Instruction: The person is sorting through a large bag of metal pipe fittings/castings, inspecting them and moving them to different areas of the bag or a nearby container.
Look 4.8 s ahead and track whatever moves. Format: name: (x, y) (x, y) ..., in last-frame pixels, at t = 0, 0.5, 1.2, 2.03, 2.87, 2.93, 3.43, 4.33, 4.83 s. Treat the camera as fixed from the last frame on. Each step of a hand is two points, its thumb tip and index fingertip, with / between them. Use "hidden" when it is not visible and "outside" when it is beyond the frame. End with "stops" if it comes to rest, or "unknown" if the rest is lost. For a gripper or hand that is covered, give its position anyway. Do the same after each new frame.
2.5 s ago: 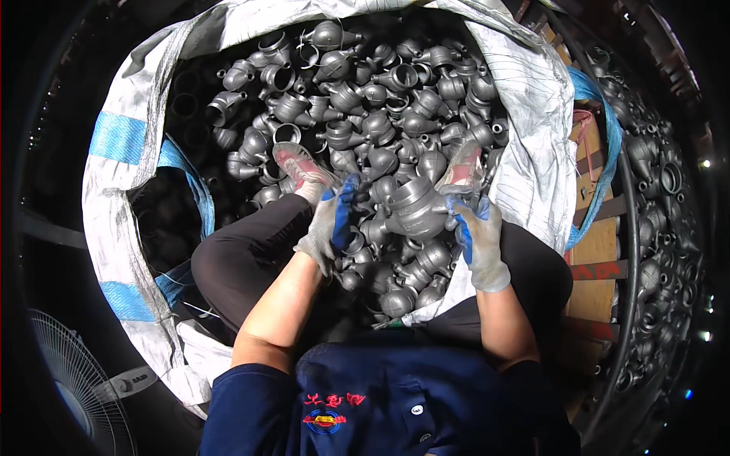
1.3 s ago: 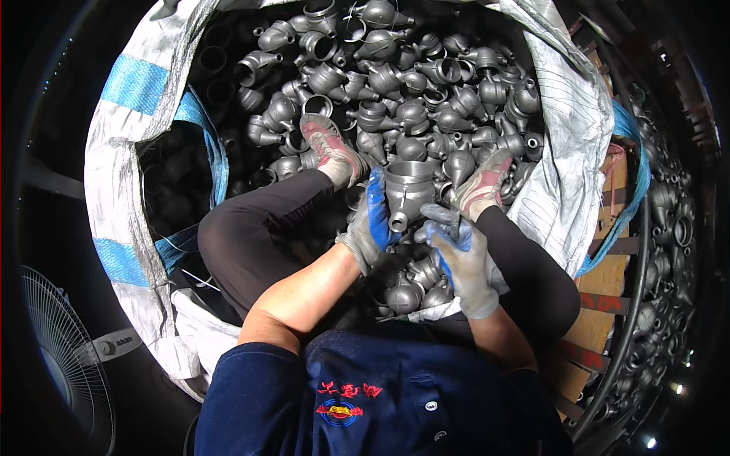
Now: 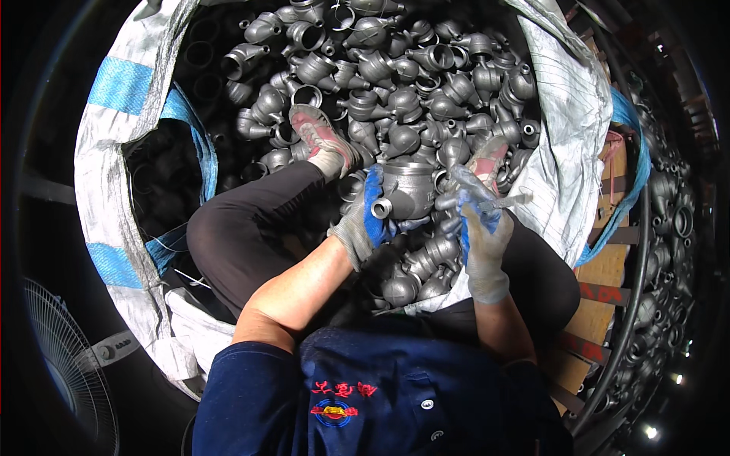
grey metal casting with spout: (405, 190) (404, 195) (409, 173) (419, 170) (402, 182) (402, 183) (381, 174) hidden hidden
flat metal blade tool: (502, 203) (480, 217) (436, 201) (487, 181) (448, 216) (447, 217) (465, 205) (478, 193) hidden
left hand: (381, 164)/(418, 173) (378, 167)/(418, 175) (372, 153)/(395, 151) (372, 151)/(386, 151) (383, 161)/(411, 157) (385, 164)/(412, 159) (378, 161)/(388, 148) (375, 193)/(365, 184) (331, 78)/(334, 62)
right hand: (462, 195)/(456, 177) (439, 205)/(440, 185) (413, 217)/(429, 189) (464, 200)/(454, 190) (407, 233)/(428, 199) (404, 236)/(426, 202) (434, 221)/(439, 191) (452, 211)/(447, 192) (449, 211)/(448, 198)

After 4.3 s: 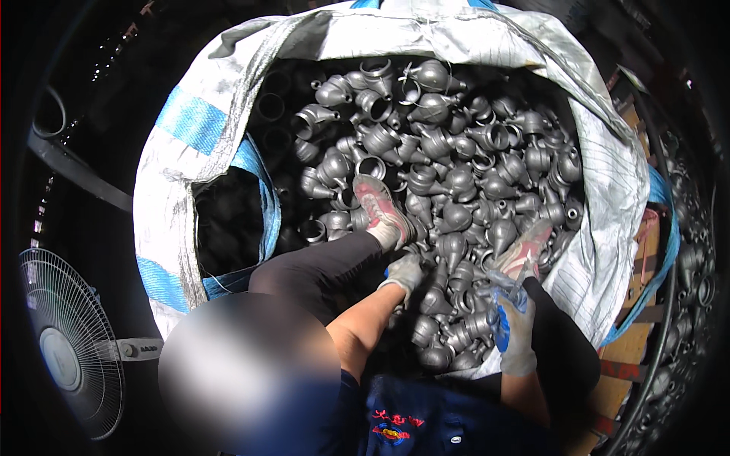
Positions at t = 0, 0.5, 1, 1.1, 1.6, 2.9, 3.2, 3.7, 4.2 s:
grey metal casting with spout: hidden hidden hidden (424, 165) (493, 278) (455, 270) (454, 269) (450, 265) (459, 280)
flat metal blade tool: (519, 279) hidden hidden hidden (541, 266) (499, 303) (497, 306) (530, 291) (525, 305)
left hand: (424, 265)/(416, 255) (394, 148)/(397, 131) (400, 153)/(403, 142) (417, 161)/(421, 151) (485, 254)/(484, 244) (443, 246)/(462, 241) (439, 245)/(460, 242) (437, 242)/(454, 238) (441, 251)/(454, 246)
right hand: (494, 295)/(492, 277) (491, 294)/(492, 280) (477, 284)/(477, 272) (487, 277)/(490, 262) (510, 284)/(517, 266) (457, 313)/(473, 284) (454, 320)/(467, 289) (514, 291)/(498, 284) (487, 294)/(494, 273)

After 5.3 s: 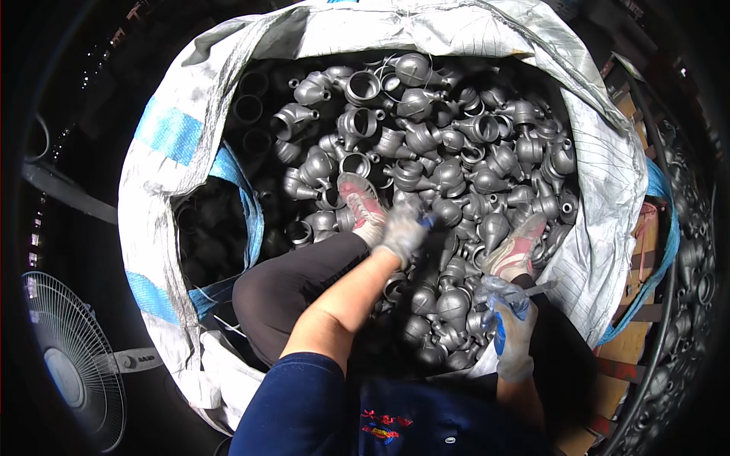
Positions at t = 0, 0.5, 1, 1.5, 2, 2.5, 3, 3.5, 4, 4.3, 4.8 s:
grey metal casting with spout: (355, 166) (355, 166) (355, 166) (371, 174) (387, 182) (402, 190) (469, 280) (464, 278) (457, 277) (450, 260) (452, 273)
flat metal blade tool: (527, 293) (502, 280) (501, 283) (511, 275) (502, 277) (520, 276) (524, 270) (528, 264) (524, 259) (500, 259) (512, 270)
left hand: (428, 218)/(413, 205) (357, 185)/(349, 166) (340, 174)/(329, 169) (353, 170)/(343, 156) (350, 175)/(340, 172) (387, 181)/(394, 164) (425, 265)/(465, 242) (423, 254)/(439, 249) (429, 250)/(435, 229) (415, 234)/(416, 216) (416, 239)/(424, 238)
right hand: (487, 301)/(487, 285) (463, 289)/(462, 276) (463, 294)/(461, 280) (471, 287)/(474, 270) (461, 290)/(465, 276) (484, 280)/(482, 268) (499, 279)/(501, 265) (511, 273)/(497, 264) (506, 274)/(495, 262) (496, 274)/(484, 279) (493, 282)/(484, 274)

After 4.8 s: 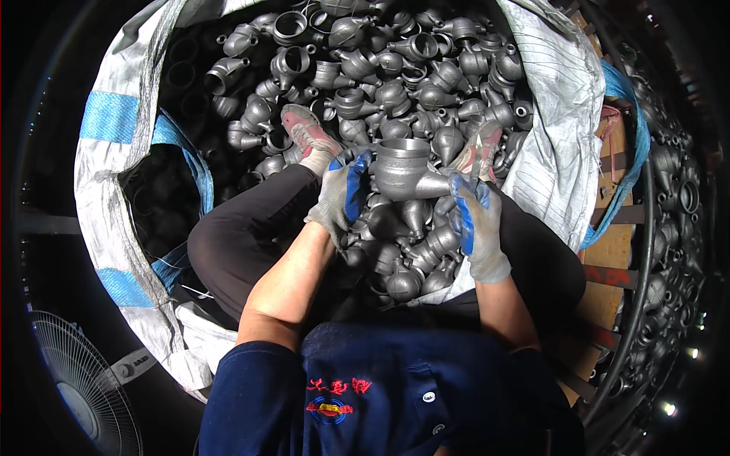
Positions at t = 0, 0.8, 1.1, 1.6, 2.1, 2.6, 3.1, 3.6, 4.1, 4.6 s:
grey metal casting with spout: (406, 170) (412, 172) (410, 174) (413, 171) (410, 170) (410, 175) (408, 181) (405, 181) (401, 173) (395, 182)
flat metal blade tool: (476, 169) (482, 163) (482, 160) (487, 157) (483, 157) (480, 159) (484, 169) (477, 178) (459, 185) (449, 206)
left hand: (369, 152)/(378, 151) (369, 151)/(381, 162) (366, 146)/(378, 161) (369, 147)/(384, 154) (366, 142)/(382, 140) (370, 145)/(379, 157) (376, 153)/(392, 163) (390, 185)/(393, 158) (372, 153)/(400, 154) (375, 163)/(404, 164)
right hand: (457, 182)/(446, 177) (462, 178)/(451, 165) (465, 173)/(455, 175) (469, 174)/(456, 174) (471, 169)/(461, 187) (463, 175)/(452, 167) (457, 184)/(454, 167) (448, 189)/(449, 170) (433, 197)/(438, 183) (421, 222)/(422, 191)

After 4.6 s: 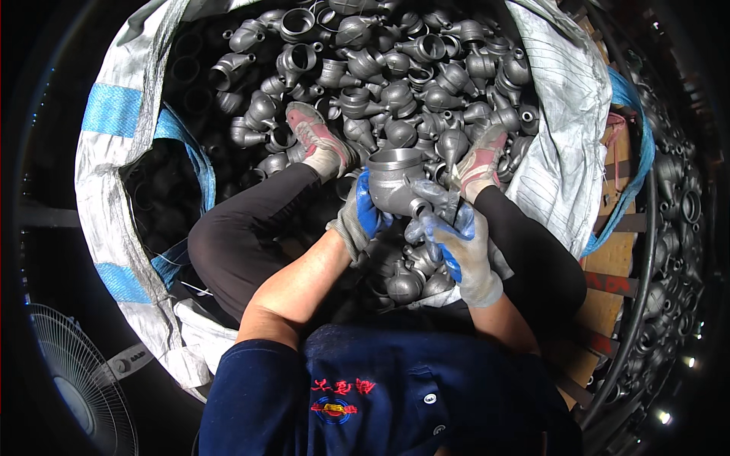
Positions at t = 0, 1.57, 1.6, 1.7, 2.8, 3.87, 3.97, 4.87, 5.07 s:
grey metal casting with spout: (398, 182) (702, 205) (704, 218) (710, 252) hidden hidden hidden hidden hidden
grey metal casting with spout: hidden hidden hidden hidden (488, 58) (406, 168) (406, 165) (402, 160) (408, 162)
left hand: (379, 162)/(407, 165) (491, 137)/(493, 150) (491, 138)/(493, 151) (494, 141)/(495, 152) (360, 143)/(375, 146) (379, 129)/(404, 118) (369, 129)/(398, 119) (361, 138)/(378, 111) (369, 149)/(387, 118)
right hand: (424, 223)/(425, 192) (697, 222)/(691, 222) (699, 234)/(693, 233) (704, 264)/(701, 260) (500, 78)/(497, 57) (418, 121)/(416, 113) (439, 131)/(431, 111) (423, 208)/(426, 183) (439, 204)/(447, 172)

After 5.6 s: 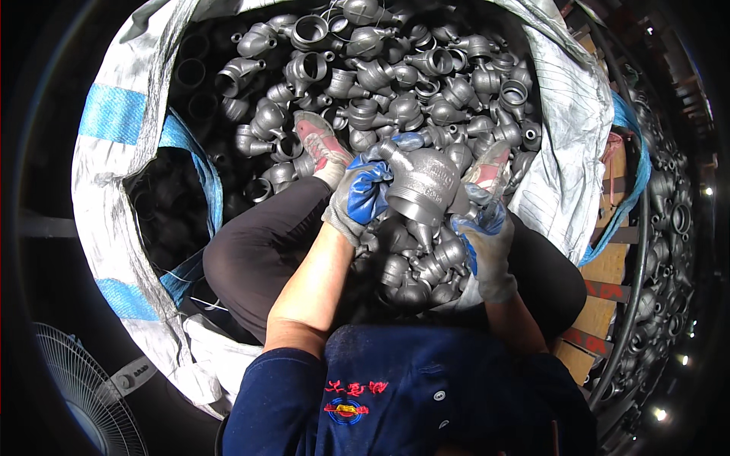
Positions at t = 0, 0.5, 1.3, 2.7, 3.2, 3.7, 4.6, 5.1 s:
grey metal casting with spout: (422, 185) (415, 173) (419, 165) (413, 159) (439, 178) (432, 207) (422, 188) (417, 198)
flat metal blade tool: hidden (486, 199) (484, 201) (493, 186) (520, 177) (520, 180) (517, 209) (534, 189)
left hand: (390, 170)/(407, 136) (394, 163)/(412, 150) (381, 145)/(396, 132) (366, 136)/(396, 127) (393, 167)/(414, 156) (432, 203)/(438, 183) (409, 186)/(408, 153) (396, 197)/(406, 168)
right hand: (453, 220)/(468, 190) (437, 216)/(458, 189) (439, 222)/(453, 191) (449, 208)/(459, 181) (487, 192)/(491, 171) (492, 185)/(487, 168) (470, 193)/(476, 175) (513, 191)/(506, 176)

